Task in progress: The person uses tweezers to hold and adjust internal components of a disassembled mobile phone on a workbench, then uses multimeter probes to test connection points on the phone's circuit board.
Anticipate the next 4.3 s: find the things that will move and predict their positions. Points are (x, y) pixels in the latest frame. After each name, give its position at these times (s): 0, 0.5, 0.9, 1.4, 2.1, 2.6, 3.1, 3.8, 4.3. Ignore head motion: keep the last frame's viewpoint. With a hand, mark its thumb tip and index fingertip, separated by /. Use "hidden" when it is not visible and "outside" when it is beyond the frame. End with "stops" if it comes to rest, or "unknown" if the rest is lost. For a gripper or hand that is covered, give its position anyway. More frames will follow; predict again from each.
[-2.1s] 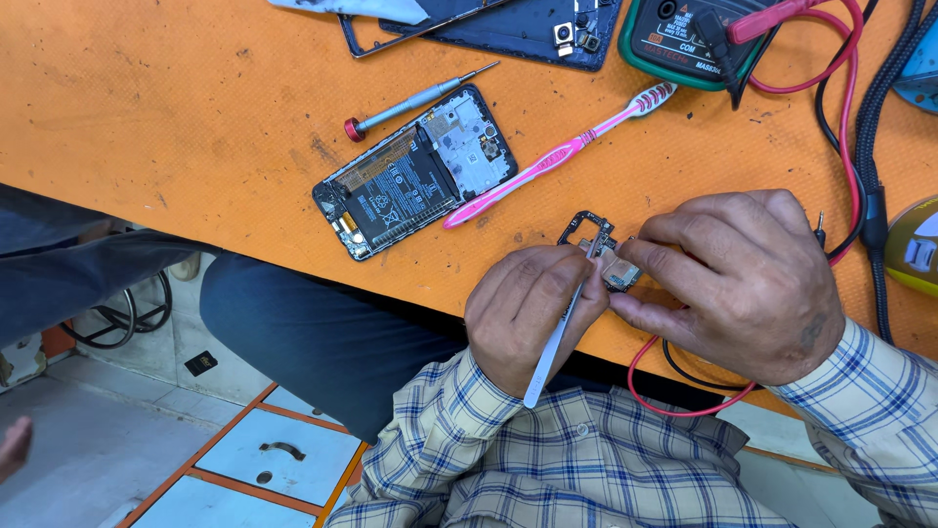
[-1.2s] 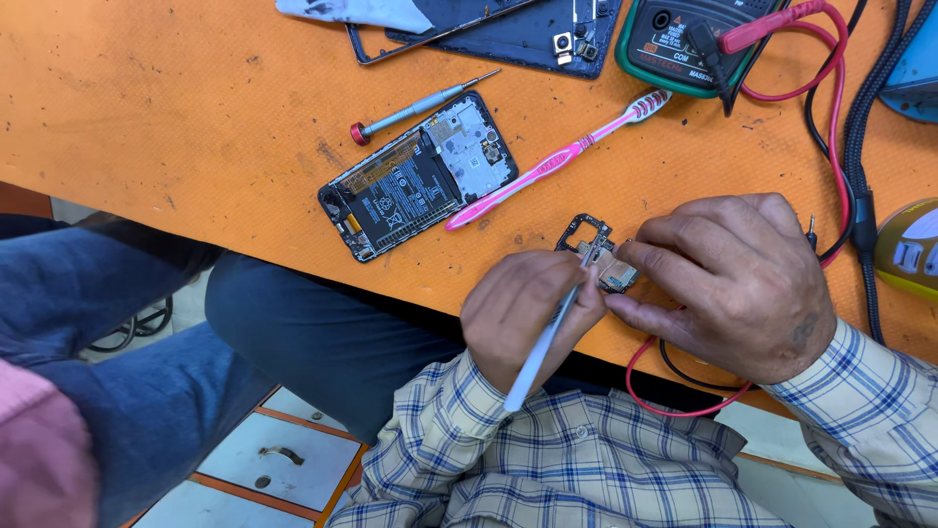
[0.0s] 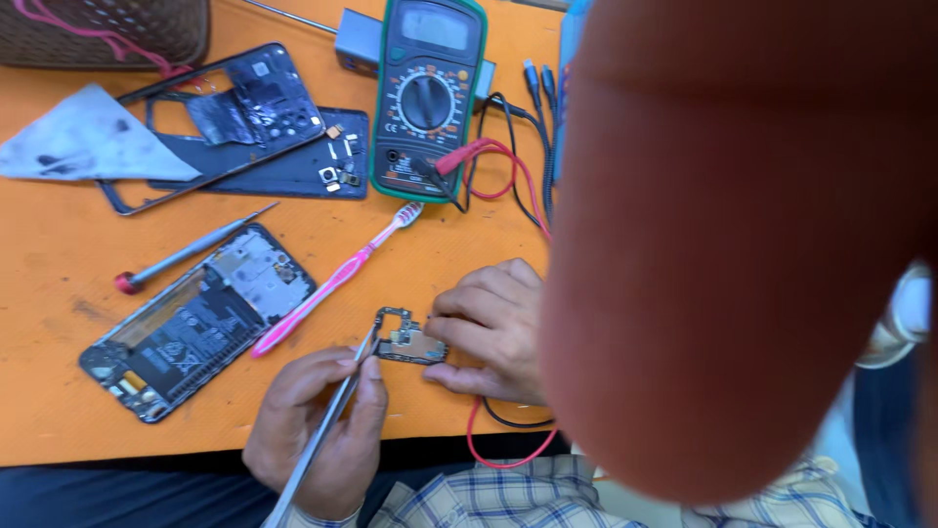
metal tweezers: (322, 428) (337, 414) (311, 420) (294, 441) (273, 450) (226, 448) (283, 435) (294, 439) (280, 426)
small phone circuit board: (409, 339) (416, 331) (401, 336) (397, 342) (392, 351) (392, 350) stops
left hand: (368, 363)/(338, 359) (372, 363)/(340, 359) (367, 359)/(338, 357) (363, 365)/(333, 366) (344, 369)/(313, 367) (319, 382)/(294, 371) (353, 373)/(328, 365) (358, 370)/(333, 363) (344, 366)/(321, 364)
right hand: (432, 374)/(432, 328) (441, 371)/(440, 325) (431, 368)/(427, 324) (426, 374)/(422, 332) (424, 382)/(417, 330) (428, 381)/(418, 328) (507, 473)/(519, 412) (507, 465)/(521, 418) (527, 461)/(540, 421)

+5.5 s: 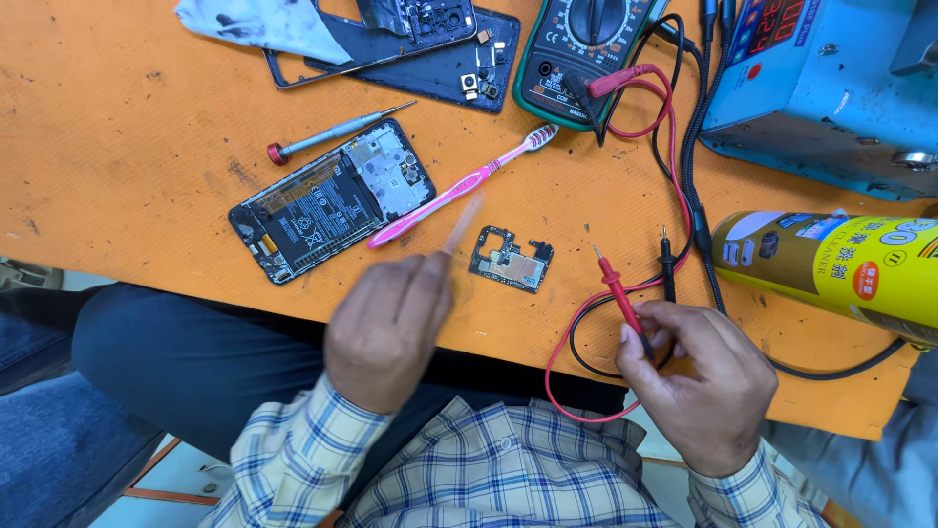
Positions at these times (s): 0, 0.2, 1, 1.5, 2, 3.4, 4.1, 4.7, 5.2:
metal tweezers: (446, 252) (412, 237) stops
red multimeter probe: (621, 298) (593, 313) (445, 336) (521, 398) (436, 295) (397, 156) (458, 332) (450, 319) (432, 309)
black multimeter probe: (668, 279) (668, 279) (660, 323) (780, 382) (615, 284) (631, 255) (619, 270) (615, 262) (620, 273)
left hand: (445, 276)/(438, 249) (488, 314)/(517, 299) (492, 324)/(473, 280) (541, 481)/(567, 408) (501, 300)/(463, 255) (432, 240)/(472, 122) (489, 307)/(470, 283) (482, 303)/(456, 279) (462, 291)/(447, 266)
right hand: (629, 327)/(647, 308) (596, 353)/(618, 327) (675, 324)/(668, 308) (765, 411)/(795, 383) (601, 287)/(594, 278) (606, 264)/(614, 251) (613, 283)/(608, 267) (607, 302)/(616, 286) (598, 275)/(602, 268)

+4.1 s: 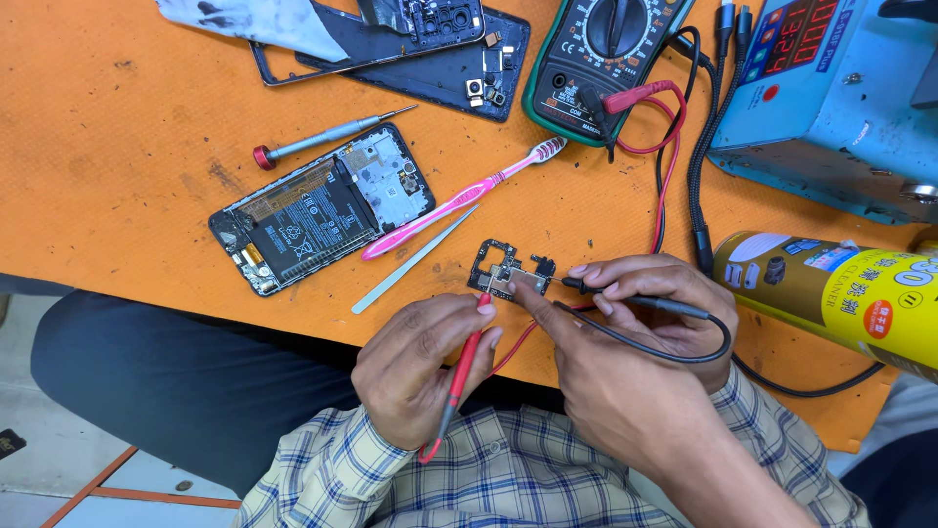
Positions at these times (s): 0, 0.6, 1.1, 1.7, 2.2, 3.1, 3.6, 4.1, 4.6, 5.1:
red multimeter probe: (466, 361) (457, 346) (437, 332) (430, 337) (467, 331) (469, 321) (476, 316) (474, 317) (453, 303) (473, 308)
left hand: (496, 330)/(479, 309) (488, 325)/(464, 303) (468, 313)/(453, 288) (463, 306)/(455, 279) (494, 304)/(483, 289) (499, 296)/(488, 284) (500, 294)/(490, 283) (499, 295)/(490, 282) (485, 291)/(473, 279) (502, 290)/(492, 274)
right hand: (618, 305)/(614, 287) (616, 328)/(628, 314) (606, 299)/(611, 292) stops

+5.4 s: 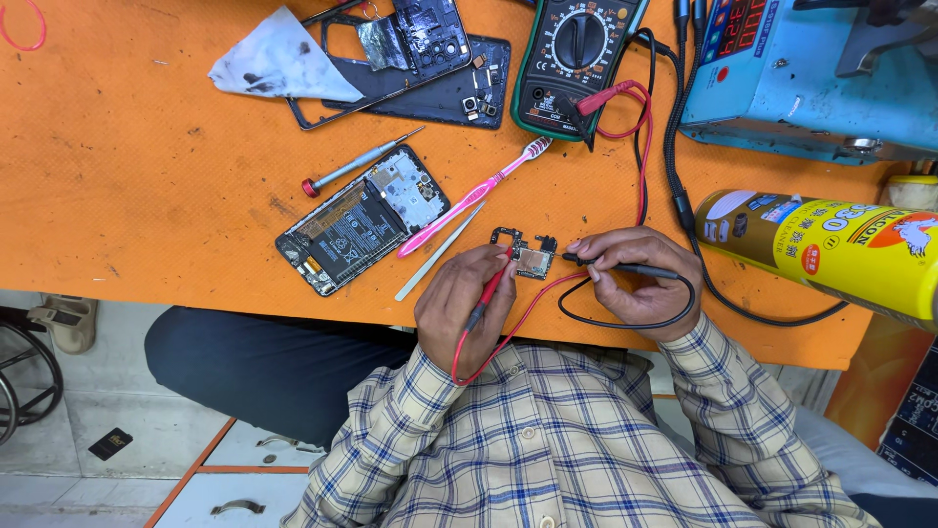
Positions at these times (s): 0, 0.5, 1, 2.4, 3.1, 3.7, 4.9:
red multimeter probe: (490, 289) (492, 291) (492, 294) (497, 297) (497, 299) (502, 293) (507, 300)
left hand: (511, 274)/(500, 259) (512, 274)/(501, 261) (513, 275)/(502, 262) (520, 275)/(509, 270) (522, 275)/(511, 270) (523, 273)/(514, 265) (530, 279)/(520, 270)

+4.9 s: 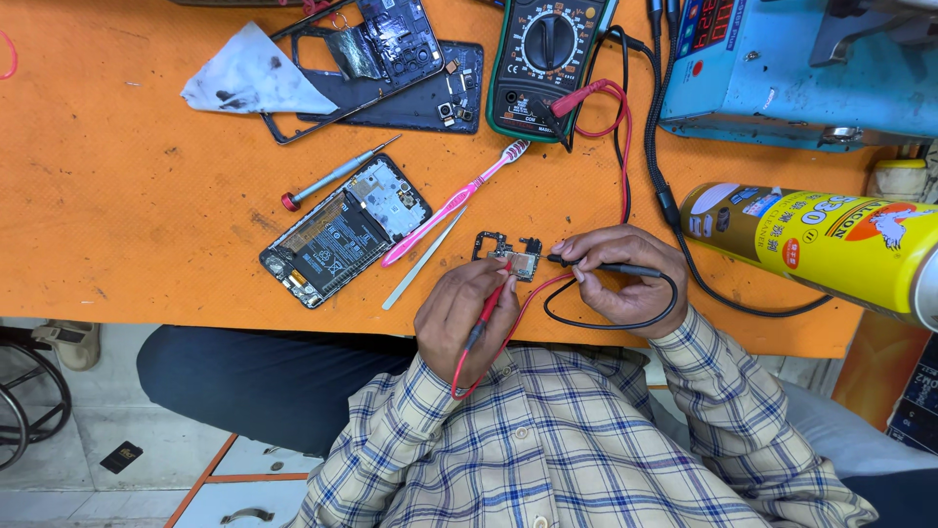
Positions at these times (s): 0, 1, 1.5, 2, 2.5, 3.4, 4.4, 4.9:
red multimeter probe: (490, 305) (489, 301) (488, 299) (487, 299) (480, 318) (542, 25) (541, 25) outside
green digital multimeter: (548, 47) (548, 47) (548, 47) (548, 47) (548, 47) (567, 32) (562, 14) (555, 25)
left hand: (512, 283)/(500, 275) (510, 277)/(497, 272) (511, 277)/(496, 272) (510, 278)/(495, 271) (509, 292)/(492, 284) (595, 52)/outside (605, 17)/outside unknown

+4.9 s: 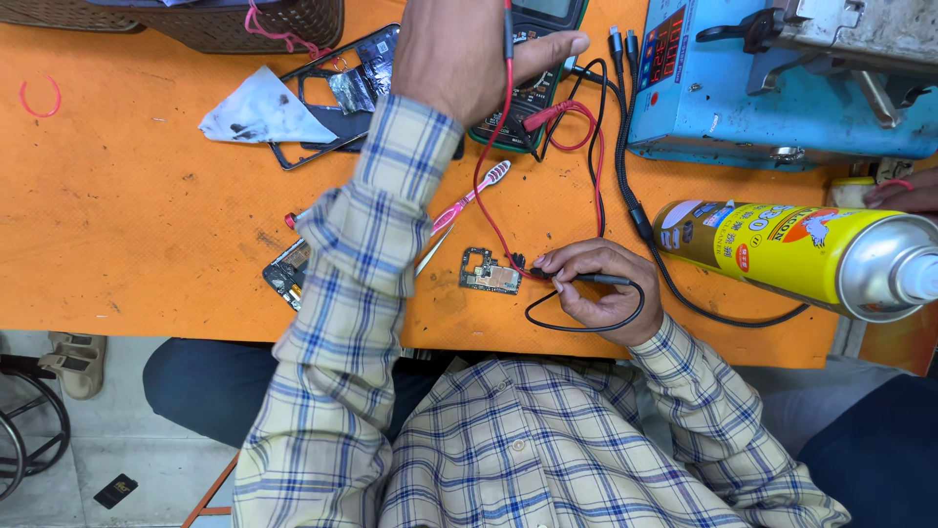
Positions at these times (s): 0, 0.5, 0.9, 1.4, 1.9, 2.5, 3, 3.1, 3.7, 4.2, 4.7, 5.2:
red multimeter probe: (506, 40) (499, 19) (497, 22) (496, 23) (445, 83) (515, 351) (524, 385) (528, 387) (518, 353) (478, 139) (527, 298) (508, 225)
black multimeter probe: (580, 276) (580, 276) (581, 276) (583, 274) (580, 274) (659, 293) (572, 228) (571, 218) (621, 205) (652, 220) (619, 182) (640, 173)
green digital multimeter: (528, 62) (524, 71) (522, 70) (524, 68) (509, 111) (530, 249) (524, 264) (530, 264) (533, 256) (538, 167) (533, 201) (539, 172)
right hand: (560, 283)/(565, 275) (560, 284)/(564, 276) (561, 283)/(565, 276) (563, 281)/(568, 274) (561, 283)/(567, 274) (621, 277)/(611, 276) (539, 206)/(537, 187) (539, 192)/(547, 186) (592, 152)/(594, 152) (649, 166)/(629, 145) (594, 138)/(567, 114) (590, 134)/(597, 66)

